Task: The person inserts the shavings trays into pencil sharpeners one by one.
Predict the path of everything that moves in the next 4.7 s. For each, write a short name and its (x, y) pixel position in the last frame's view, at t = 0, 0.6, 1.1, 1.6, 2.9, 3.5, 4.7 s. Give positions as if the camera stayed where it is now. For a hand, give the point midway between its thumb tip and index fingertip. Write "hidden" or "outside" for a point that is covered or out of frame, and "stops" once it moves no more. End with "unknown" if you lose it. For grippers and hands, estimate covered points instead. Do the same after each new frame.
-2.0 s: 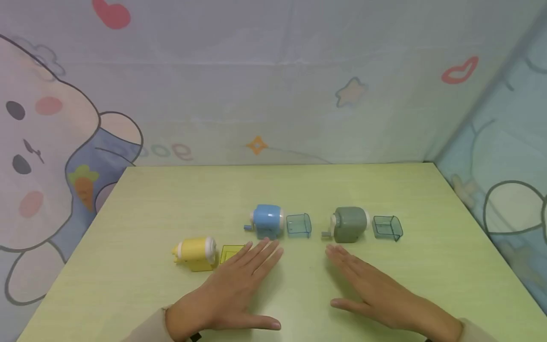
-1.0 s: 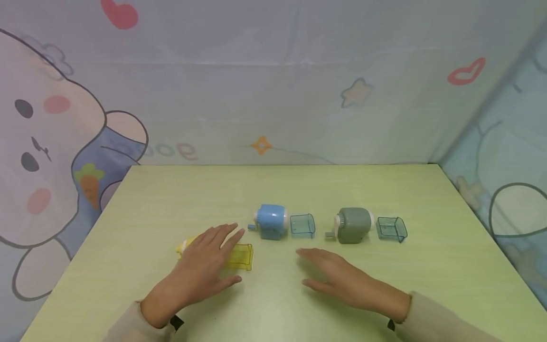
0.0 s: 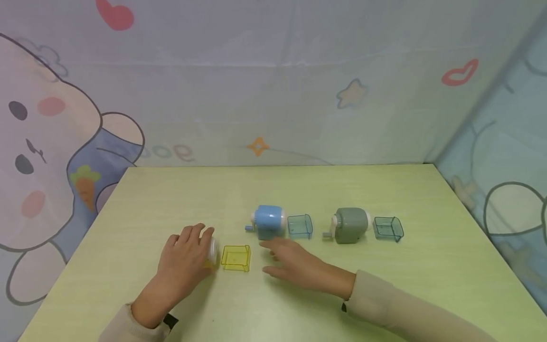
transparent yellow shavings tray: (236, 258) (236, 258) (235, 256) (230, 256) (222, 255) stops
right hand: (271, 249) (258, 247) (252, 250) (247, 250) (235, 251) (232, 250) (228, 252)

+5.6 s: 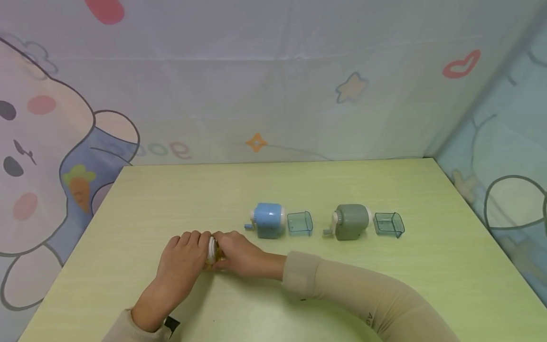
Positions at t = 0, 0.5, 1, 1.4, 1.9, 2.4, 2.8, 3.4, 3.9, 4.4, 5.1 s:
left hand: (214, 240) (215, 241) (214, 242) (213, 241) (217, 244) (233, 240) (246, 232) (258, 219) (272, 218) stops
right hand: (225, 250) (225, 250) (224, 251) (224, 252) (223, 246) (234, 235) (248, 224) (274, 208) (289, 208) (305, 217) (313, 221)

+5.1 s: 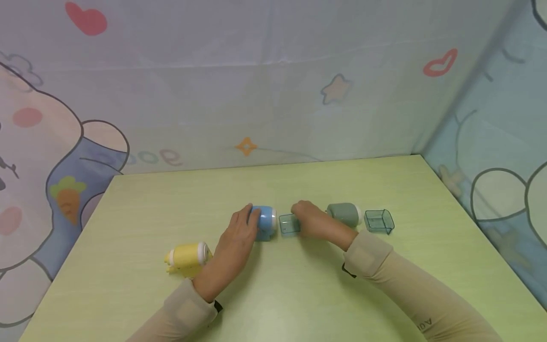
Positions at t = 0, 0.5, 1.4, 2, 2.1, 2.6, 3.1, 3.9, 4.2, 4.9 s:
transparent blue shavings tray: (290, 224) (286, 224) (280, 226) (279, 226) (279, 226) (277, 227) (276, 227) (275, 228) (275, 227) hidden
right hand: (304, 221) (299, 222) (291, 224) (289, 226) (288, 226) (285, 226) (279, 220) stops

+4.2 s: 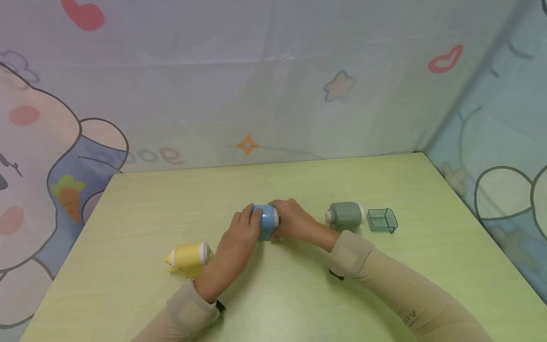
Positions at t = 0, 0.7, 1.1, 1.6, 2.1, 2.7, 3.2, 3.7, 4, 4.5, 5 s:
left hand: (264, 216) (264, 216) (264, 215) (263, 215) (266, 215) (274, 217) (285, 217) (305, 219) (314, 220) (331, 218) (339, 217)
right hand: (277, 220) (277, 221) (278, 220) (277, 220) (277, 220) (279, 213) (295, 205) unknown

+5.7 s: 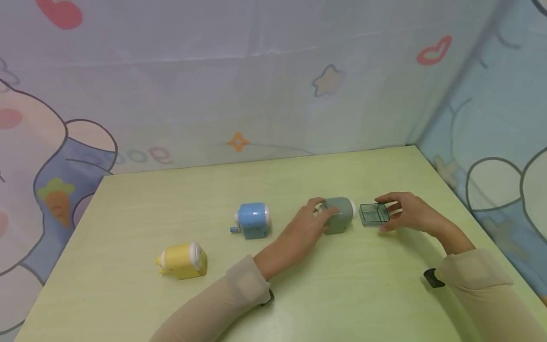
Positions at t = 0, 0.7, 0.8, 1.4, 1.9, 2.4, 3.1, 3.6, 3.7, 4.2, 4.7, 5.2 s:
transparent dark green shavings tray: (373, 215) (373, 214) (373, 214) (373, 214) (370, 214) (365, 214) (359, 216) (356, 217) (355, 217) (353, 220) (350, 223) (349, 223)
right hand: (377, 210) (378, 211) (378, 211) (378, 211) (376, 211) (371, 210) (363, 211) (357, 212) (356, 212) (351, 213) (347, 215) (346, 215)

